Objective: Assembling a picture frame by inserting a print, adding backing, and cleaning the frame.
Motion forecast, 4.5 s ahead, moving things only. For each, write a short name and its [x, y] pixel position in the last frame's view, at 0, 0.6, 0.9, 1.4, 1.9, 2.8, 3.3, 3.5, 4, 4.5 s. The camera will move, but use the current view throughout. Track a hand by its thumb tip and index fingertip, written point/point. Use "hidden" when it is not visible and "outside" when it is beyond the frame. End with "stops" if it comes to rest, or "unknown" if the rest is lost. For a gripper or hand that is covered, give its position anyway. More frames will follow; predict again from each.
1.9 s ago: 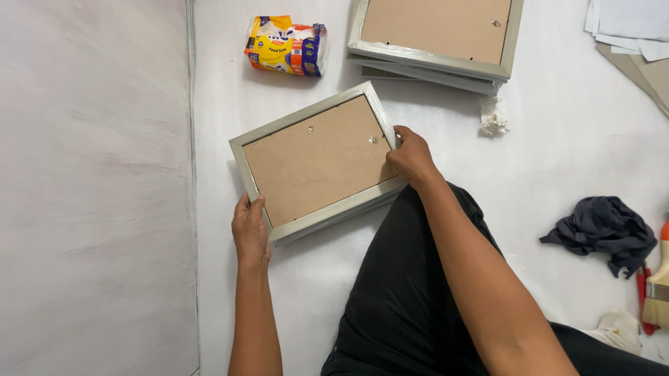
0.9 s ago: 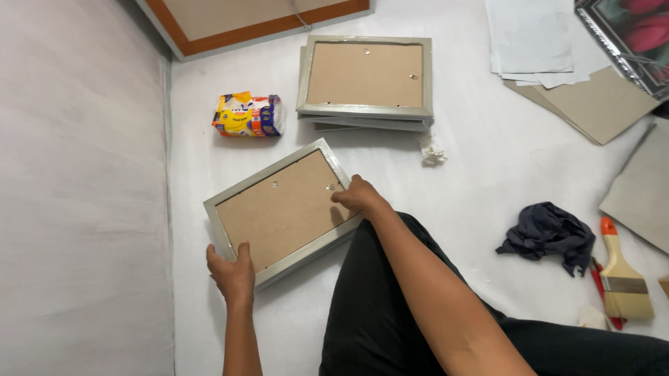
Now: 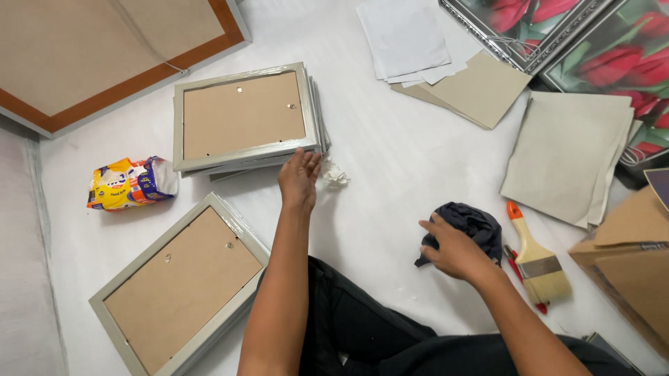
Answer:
grey-green picture frame with brown backing: [244, 115] [237, 115] [231, 117] [232, 122] [285, 119] [446, 236] [427, 235] [430, 236] [427, 231] [427, 223]
dark navy cloth: [468, 232] [469, 240] [469, 257] [524, 259] [549, 240] [562, 226] stops
left hand: [300, 149]/[299, 152] [281, 143]/[282, 152] [276, 139]/[273, 147] [279, 140]/[269, 141] [326, 171]/[314, 164] [414, 290]/[411, 265] [444, 293]/[429, 278] [451, 292]/[437, 282] [459, 286]/[439, 283] [477, 314]/[456, 300]
right hand: [428, 250]/[425, 224] [445, 253]/[452, 223] [469, 250]/[473, 254] [527, 232]/[550, 231] [480, 267]/[493, 248] [507, 244]/[505, 242] [486, 225]/[500, 217] [489, 225]/[507, 218] [482, 237]/[512, 227] [497, 230]/[516, 211]

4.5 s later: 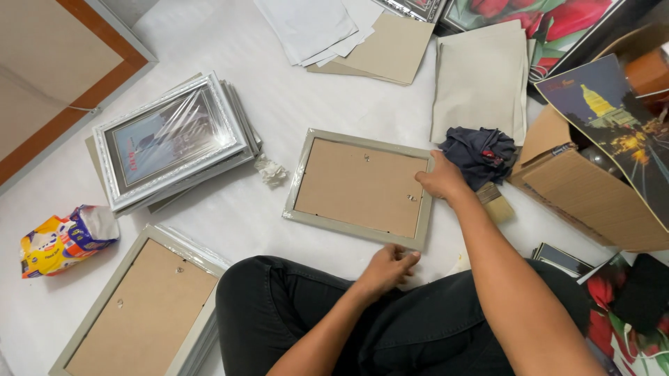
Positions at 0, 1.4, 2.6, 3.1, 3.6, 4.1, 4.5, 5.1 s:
grey-green picture frame with brown backing: [361, 188] [360, 195] [360, 198] [361, 200] [360, 203] [361, 205] [360, 207] [363, 200]
dark navy cloth: [480, 155] [364, 189] [304, 195] [294, 185] [321, 170] [400, 149] [407, 184] [374, 244]
left hand: [416, 252]/[402, 247] [295, 209]/[290, 207] [291, 206]/[292, 201] [300, 206]/[290, 198] [307, 208]/[293, 194] stops
right hand: [419, 175]/[433, 154] [374, 206]/[377, 184] [315, 192]/[317, 183] [316, 198]/[307, 183] [344, 173]/[339, 162] [428, 150]/[426, 141] [431, 193]/[430, 184] [401, 244]/[415, 240]

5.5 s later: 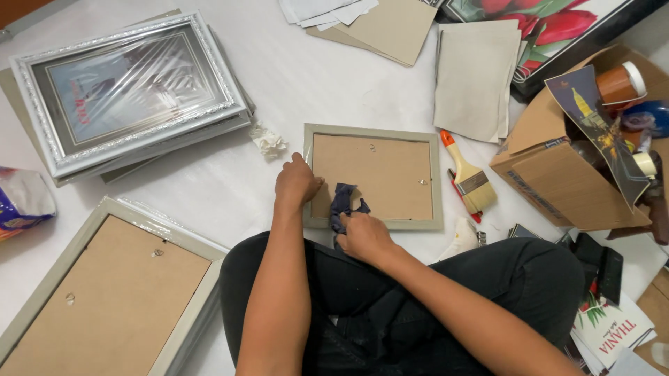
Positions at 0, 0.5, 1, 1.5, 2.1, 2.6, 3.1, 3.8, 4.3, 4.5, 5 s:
dark navy cloth: [346, 209] [492, 189] [510, 190] stops
wide paintbrush with orange-tipped handle: [467, 174] [467, 174] [472, 171] [484, 139] [370, 220] [482, 226] [349, 217] [312, 129] [443, 144] [475, 140] [461, 214]
left hand: [320, 180]/[301, 168] [318, 180]/[298, 170] [312, 175]/[292, 169] [307, 180]/[287, 176] [301, 171]/[289, 176] [305, 170]/[292, 173] stops
right hand: [346, 234]/[348, 219] [485, 186]/[492, 173] [448, 163]/[455, 153] [456, 126]/[451, 128] [359, 222]/[348, 214] [468, 210]/[458, 204] [350, 214]/[344, 200] [335, 142]/[325, 130] [447, 157]/[439, 144] [463, 145]/[461, 133] [451, 207]/[447, 202]

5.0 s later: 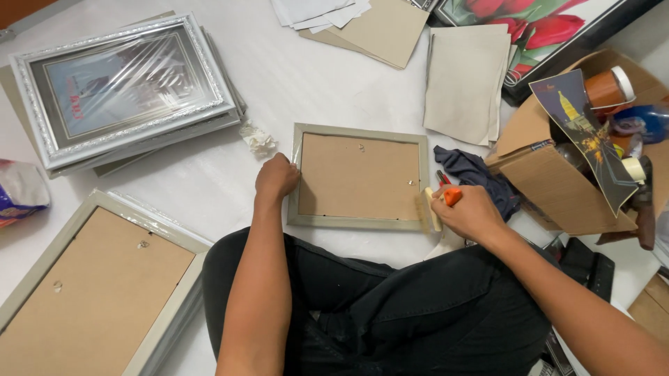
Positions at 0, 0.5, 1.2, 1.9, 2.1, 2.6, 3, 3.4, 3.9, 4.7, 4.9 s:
wide paintbrush with orange-tipped handle: [434, 205] [321, 192] [412, 164] [407, 156] [446, 153] [357, 144] [388, 149] [422, 181] [374, 186] [452, 147] [453, 128]
right hand: [435, 204]/[432, 199] [319, 200]/[323, 202] [411, 166]/[411, 164] [418, 148]/[416, 146] [447, 149]/[447, 146] [361, 146]/[358, 136] [400, 146]/[395, 138] [434, 175]/[431, 166] [382, 183]/[378, 174] [455, 151]/[451, 142] [454, 137]/[447, 126]

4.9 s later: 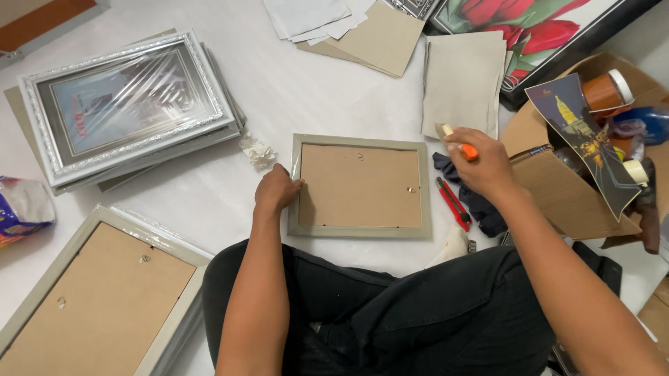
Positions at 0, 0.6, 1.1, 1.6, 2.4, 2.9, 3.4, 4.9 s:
wide paintbrush with orange-tipped handle: [454, 140] [470, 138] [468, 168] stops
left hand: [300, 181]/[286, 179] [301, 178]/[286, 179] [301, 181]/[285, 180] [299, 181]/[281, 179] [296, 183]/[280, 179] [329, 218]/[314, 202] [331, 220]/[328, 207] [330, 197]/[324, 189]
right hand: [454, 149]/[447, 138] [455, 161]/[453, 150] [455, 206]/[455, 190] [418, 189]/[430, 202] [418, 177]/[426, 181] [405, 207]/[408, 200] [412, 220]/[406, 201] [397, 156]/[398, 133]

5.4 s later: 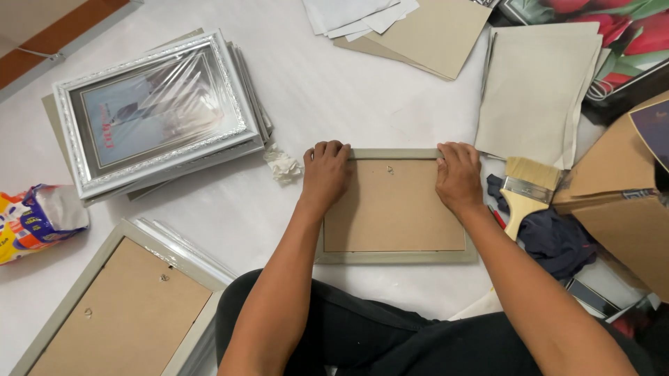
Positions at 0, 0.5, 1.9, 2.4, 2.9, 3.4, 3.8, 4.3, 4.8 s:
grey-green picture frame with brown backing: [394, 205] [395, 208] [414, 210] [416, 210] [400, 203] [402, 200] [408, 199] [437, 217] [493, 211]
dark navy cloth: [550, 238] [550, 238] [547, 243] [540, 229] [479, 202] [492, 213] [524, 232] [568, 265] [647, 256]
left hand: [348, 171]/[346, 146] [349, 159]/[349, 151] [372, 212]/[364, 193] [400, 266]/[401, 221] [392, 248]/[401, 227] [394, 244]/[405, 230] [401, 245]/[405, 234] [426, 252]/[450, 234] [463, 258]/[492, 239]
right hand: [439, 158]/[439, 146] [440, 158]/[439, 149] [529, 215]/[541, 209] [535, 213]/[548, 204] [481, 181]/[480, 182] [487, 199]/[500, 193] [484, 204]/[484, 208] [494, 231]/[507, 240] [534, 229]/[557, 256]

